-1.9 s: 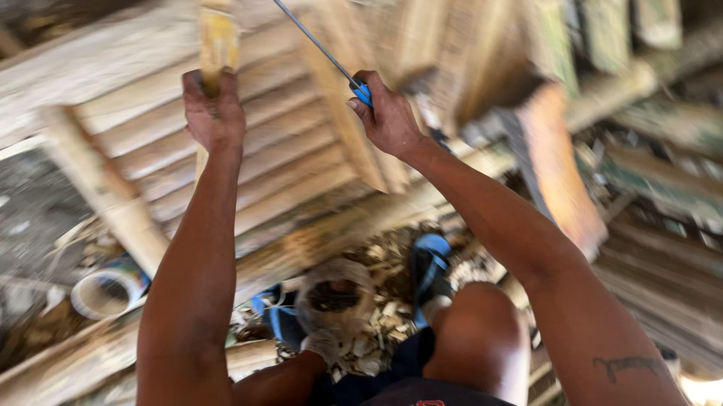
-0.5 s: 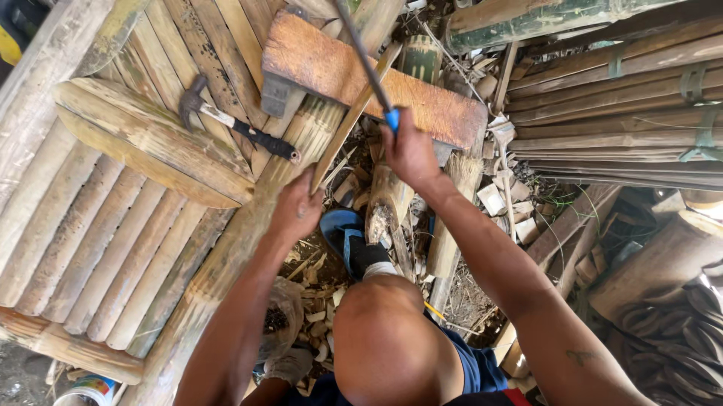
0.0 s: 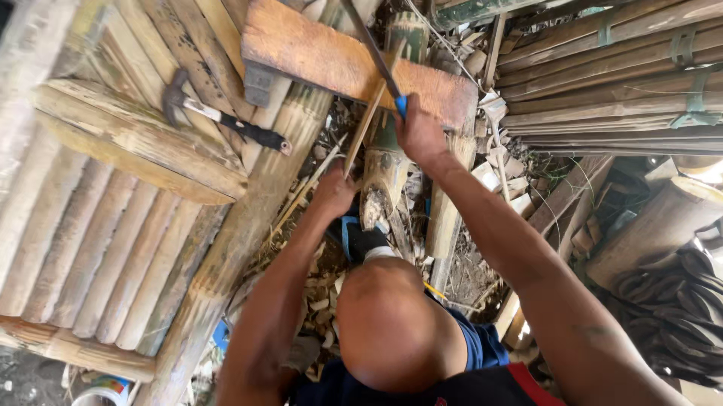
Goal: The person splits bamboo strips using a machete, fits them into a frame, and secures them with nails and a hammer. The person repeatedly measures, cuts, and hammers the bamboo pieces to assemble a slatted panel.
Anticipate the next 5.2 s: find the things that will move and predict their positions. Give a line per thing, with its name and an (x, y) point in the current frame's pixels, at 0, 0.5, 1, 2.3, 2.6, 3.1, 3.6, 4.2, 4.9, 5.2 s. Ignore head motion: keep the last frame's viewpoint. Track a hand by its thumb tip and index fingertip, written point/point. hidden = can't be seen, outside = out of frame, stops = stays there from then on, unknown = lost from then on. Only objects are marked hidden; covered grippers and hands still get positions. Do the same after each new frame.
machete with blue handle: (372, 47) (346, 67) (398, 83) (392, 91) (382, 94) (396, 97) (410, 92) (407, 98) (386, 95) (380, 94)
bamboo strip with tapered ends: (355, 147) (350, 171) (355, 183) (357, 201) (350, 207) (345, 209) (348, 200) (361, 205) (358, 207) (352, 209)
left hand: (349, 184)/(344, 169) (353, 185)/(344, 169) (362, 190)/(344, 164) (368, 166)/(376, 178) (371, 169)/(370, 176) (370, 178)/(369, 177) (368, 180)/(360, 181) (376, 163)/(384, 172) (376, 163)/(378, 174) (375, 167)/(376, 179)
right hand: (399, 120)/(408, 112) (379, 111)/(393, 94) (412, 154)/(424, 141) (391, 160)/(401, 149) (395, 161)/(403, 158) (403, 163)/(413, 154) (412, 156)/(420, 151) (400, 169)/(415, 153) (395, 159)/(404, 148) (397, 159)/(406, 154)

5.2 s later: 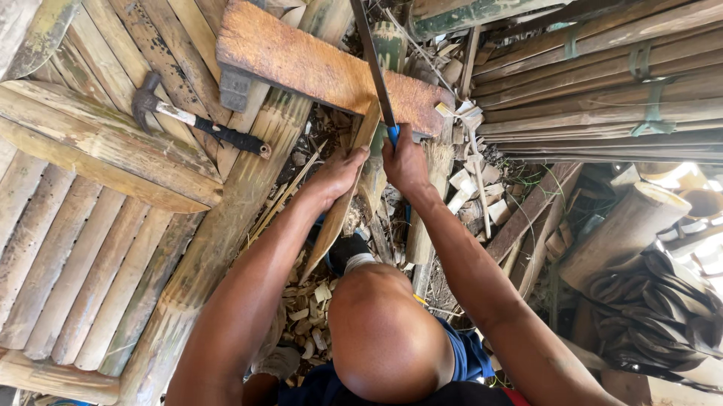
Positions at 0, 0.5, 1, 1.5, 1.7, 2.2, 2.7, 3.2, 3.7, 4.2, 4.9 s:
machete with blue handle: (374, 65) (381, 65) (394, 62) (370, 66) (370, 72) (361, 66) (364, 87) (374, 58) (353, 96) stops
bamboo strip with tapered ends: (342, 192) (334, 192) (329, 180) (321, 178) (307, 180) (307, 174) (262, 141) (139, 191) outside outside outside
left hand: (367, 147)/(367, 160) (362, 152)/(344, 147) (353, 160)/(347, 158) (343, 161)/(334, 157) (339, 167)/(319, 154) (336, 161)/(320, 159) (305, 138)/(288, 125) (154, 218)/(139, 170) outside outside outside
right hand: (389, 138)/(399, 133) (392, 139)/(402, 128) (398, 130)/(408, 122) (384, 128)/(395, 124) (380, 140)/(393, 136) (377, 142)/(387, 137) (390, 137)/(401, 135) (373, 119)/(391, 95) (71, 363)/(52, 351) outside outside

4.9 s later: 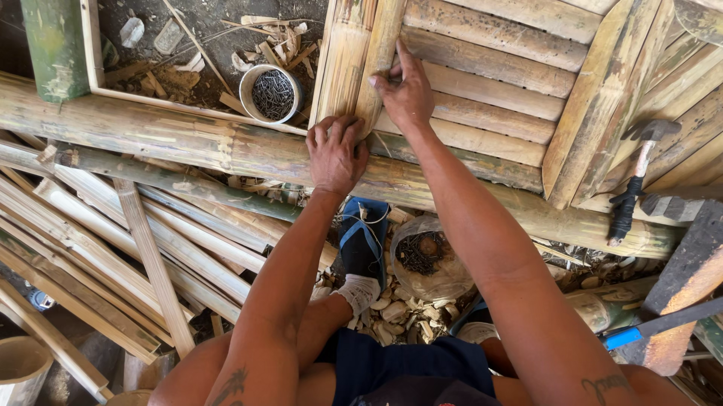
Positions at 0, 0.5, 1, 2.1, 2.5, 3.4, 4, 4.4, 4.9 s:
bamboo strip with tapered ends: (382, 47) (381, 80) (373, 73) (372, 12) (373, 22) (376, 33) stops
claw hammer with black grip: (637, 175) (637, 175) (640, 177) (470, 96) (470, 101) (446, 36) (442, 18) (437, 24) (462, 29)
left hand: (362, 144)/(361, 120) (344, 139)/(349, 129) (423, 276)/(424, 270) outside outside outside outside outside outside
right hand: (371, 80)/(400, 40) (415, 103)/(461, 67) (622, 220)/(661, 203) (458, 132)/(459, 136) (459, 133)/(461, 136) (459, 63)/(462, 49) (450, 39)/(451, 30) (451, 52)/(452, 43) (455, 51)/(451, 50)

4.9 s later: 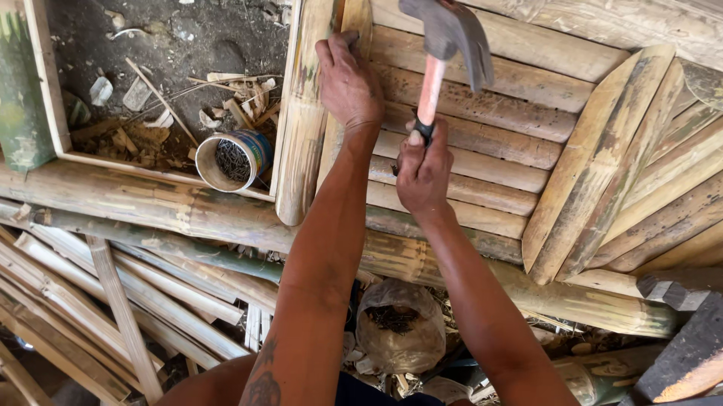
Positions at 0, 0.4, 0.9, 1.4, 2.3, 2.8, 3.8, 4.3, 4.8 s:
bamboo strip with tapered ends: (345, 96) (351, 68) (351, 79) (346, 90) (340, 88) (345, 87) (334, 142) stops
claw hammer with black grip: (428, 99) (416, 93) (414, 105) (401, 96) (436, 112) (394, 86) (473, 230) (465, 228) (475, 227)
left hand: (350, 46)/(350, 39) (364, 146)/(341, 97) (350, 152)/(337, 111) (346, 151)/(334, 110) (349, 150)/(335, 109) (348, 147)/(338, 109) (384, 325)/(397, 314) (307, 200)/(311, 186) (325, 183)/(330, 179)
right hand: (413, 131)/(411, 127) (405, 125)/(401, 126) (400, 139)/(398, 140) (392, 129)/(390, 122) (396, 123)/(387, 120) (376, 120)/(371, 116) (460, 243)/(456, 247) (449, 238)/(450, 242) (451, 241)/(453, 245)

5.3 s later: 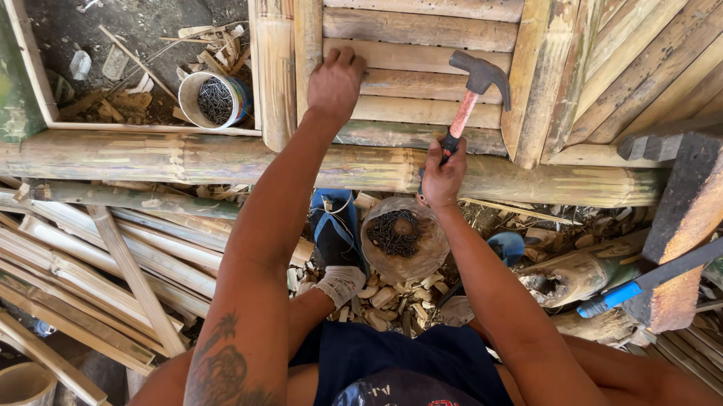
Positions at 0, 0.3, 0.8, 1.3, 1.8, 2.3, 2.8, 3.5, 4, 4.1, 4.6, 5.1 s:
claw hammer with black grip: (460, 122) (462, 122) (393, 129) (380, 133) (378, 132) (382, 125) (386, 130) (392, 122) (359, 122) (383, 130) (369, 123) (358, 122)
left hand: (353, 79)/(356, 73) (320, 72)/(327, 60) (307, 93)/(307, 85) (306, 92)/(305, 89) (306, 95)/(306, 88) (307, 95)/(308, 94) (317, 128)/(271, 78) (316, 127)/(277, 79) (316, 127)/(277, 78) (316, 129)/(275, 81) stops
right hand: (434, 142)/(439, 146) (436, 142)/(440, 146) (379, 172)/(377, 169) (360, 170)/(359, 166) (350, 162)/(353, 156) (356, 165)/(357, 159) (358, 175)/(358, 172) (345, 162)/(348, 152) (334, 162)/(334, 163) (337, 163)/(340, 155) (335, 164)/(337, 162) (333, 159)/(336, 156)

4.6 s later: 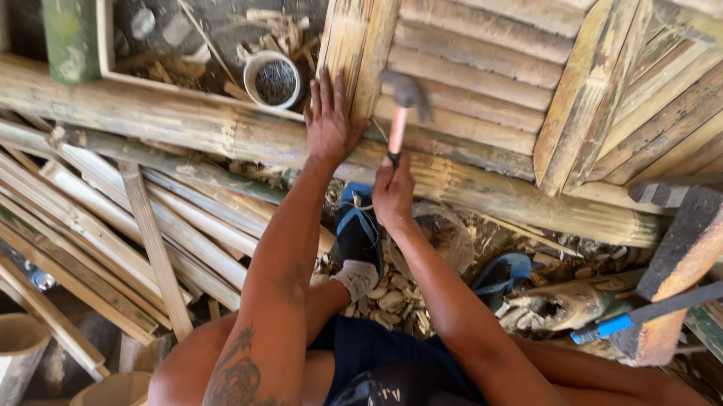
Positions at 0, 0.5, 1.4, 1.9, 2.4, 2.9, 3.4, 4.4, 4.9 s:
claw hammer with black grip: (396, 133) (386, 131) (575, 147) (563, 163) stops
flat bamboo slat with square ends: (156, 250) (156, 250) (156, 250) (156, 250) (134, 249) (179, 254) (228, 269) (528, 10) outside
left hand: (366, 126)/(336, 74) (367, 128)/(338, 76) (365, 130)/(354, 95) (393, 182)/(390, 169) (149, 240)/(146, 236) (178, 269)/(155, 273) (181, 260)/(174, 258) (510, 24)/outside outside
right hand: (382, 165)/(383, 163) (382, 160)/(383, 158) (567, 182)/(585, 171) (412, 186)/(411, 173) (331, 238)/(323, 225) (312, 251)/(308, 239) (327, 249)/(321, 238) (571, 36)/(556, 47) outside

